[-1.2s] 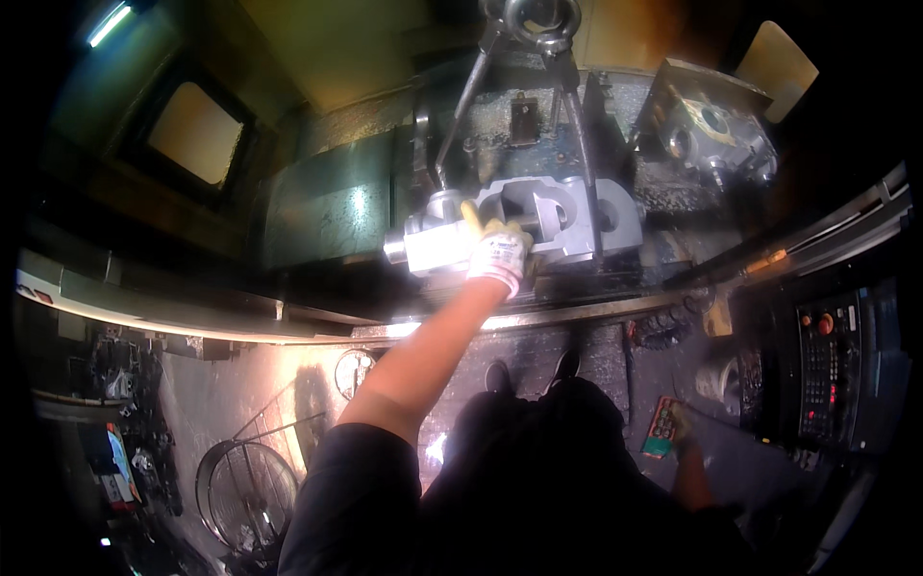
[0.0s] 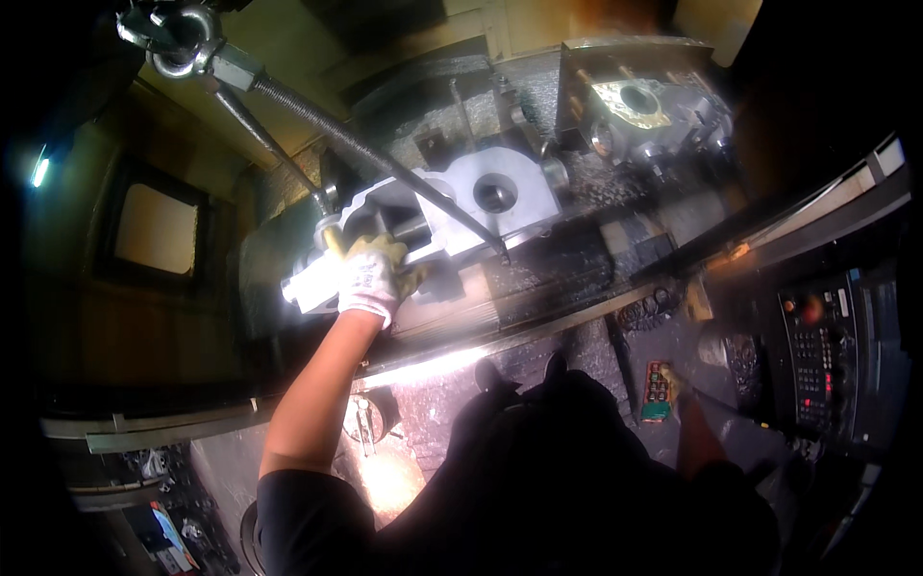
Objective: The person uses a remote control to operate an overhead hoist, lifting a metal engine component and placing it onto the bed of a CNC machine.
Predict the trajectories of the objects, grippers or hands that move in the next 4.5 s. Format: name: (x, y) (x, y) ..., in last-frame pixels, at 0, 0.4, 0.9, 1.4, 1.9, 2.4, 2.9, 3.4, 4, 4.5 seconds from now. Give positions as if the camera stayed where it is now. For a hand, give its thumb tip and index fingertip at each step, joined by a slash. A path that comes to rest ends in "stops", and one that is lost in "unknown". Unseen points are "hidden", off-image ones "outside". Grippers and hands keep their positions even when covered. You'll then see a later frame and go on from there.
grey cast metal engine housing: (430, 223) (398, 222) (403, 206) (402, 171) (456, 123) (469, 114) (445, 111) (449, 121) (448, 122) (442, 124)
orange and green hoist remote control: (658, 392) (645, 388) (647, 389) (640, 354) (648, 311) (636, 300) (635, 316) (630, 311) (634, 302) (624, 300)
two-legged steel lifting sling with ring: (346, 138) (370, 111) (303, 141) (349, 89) (367, 44) (374, 40) (370, 46) (377, 59) (381, 64) (379, 67)
hoist chain with hook: (137, 29) (119, 37) hidden hidden hidden hidden outside outside outside outside
left hand: (421, 270)/(401, 266) (415, 258)/(394, 253) (388, 261)/(370, 253) (395, 214)/(374, 207) (408, 159)/(384, 147) (408, 145)/(384, 128) (397, 143)/(375, 134) (408, 155)/(386, 147) (411, 156)/(391, 153) (411, 163)/(391, 153)
right hand: (662, 368)/(655, 371) (658, 366)/(648, 368) (660, 363)/(649, 367) (648, 331)/(639, 336) (668, 290)/(648, 286) (645, 281)/(631, 272) (644, 295)/(628, 291) (641, 293)/(629, 290) (642, 283)/(629, 279) (633, 278)/(619, 276)

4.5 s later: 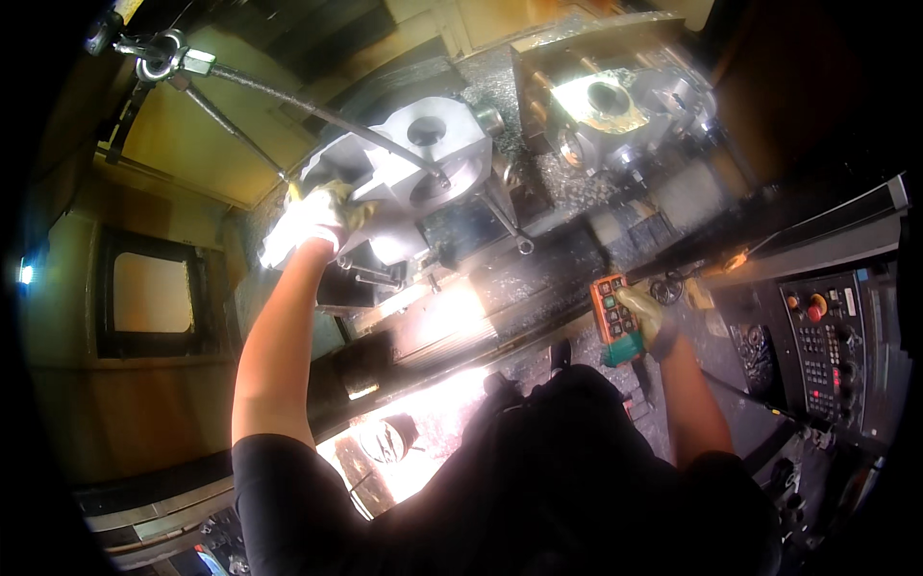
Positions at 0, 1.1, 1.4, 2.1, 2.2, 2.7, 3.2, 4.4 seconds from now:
orange and green hoist remote control: (616, 320) (603, 322) (604, 320) (601, 308) (601, 308) (594, 302) (581, 304) (583, 333)
two-legged steel lifting sling with ring: (317, 111) (321, 105) (318, 121) (319, 124) (317, 122) (282, 117) (218, 197) (251, 166)
left hand: (372, 208)/(350, 199) (372, 203)/(355, 195) (370, 198)/(351, 193) (375, 189)/(355, 169) (372, 190)/(353, 167) (364, 134)/(377, 146) (303, 229)/(316, 240) (212, 90)/(220, 87)
right hand: (624, 296)/(610, 293) (609, 298)/(594, 295) (611, 299)/(594, 297) (609, 284)/(593, 292) (609, 285)/(594, 292) (599, 274)/(587, 283) (586, 274)/(575, 280) (594, 303)/(580, 307)

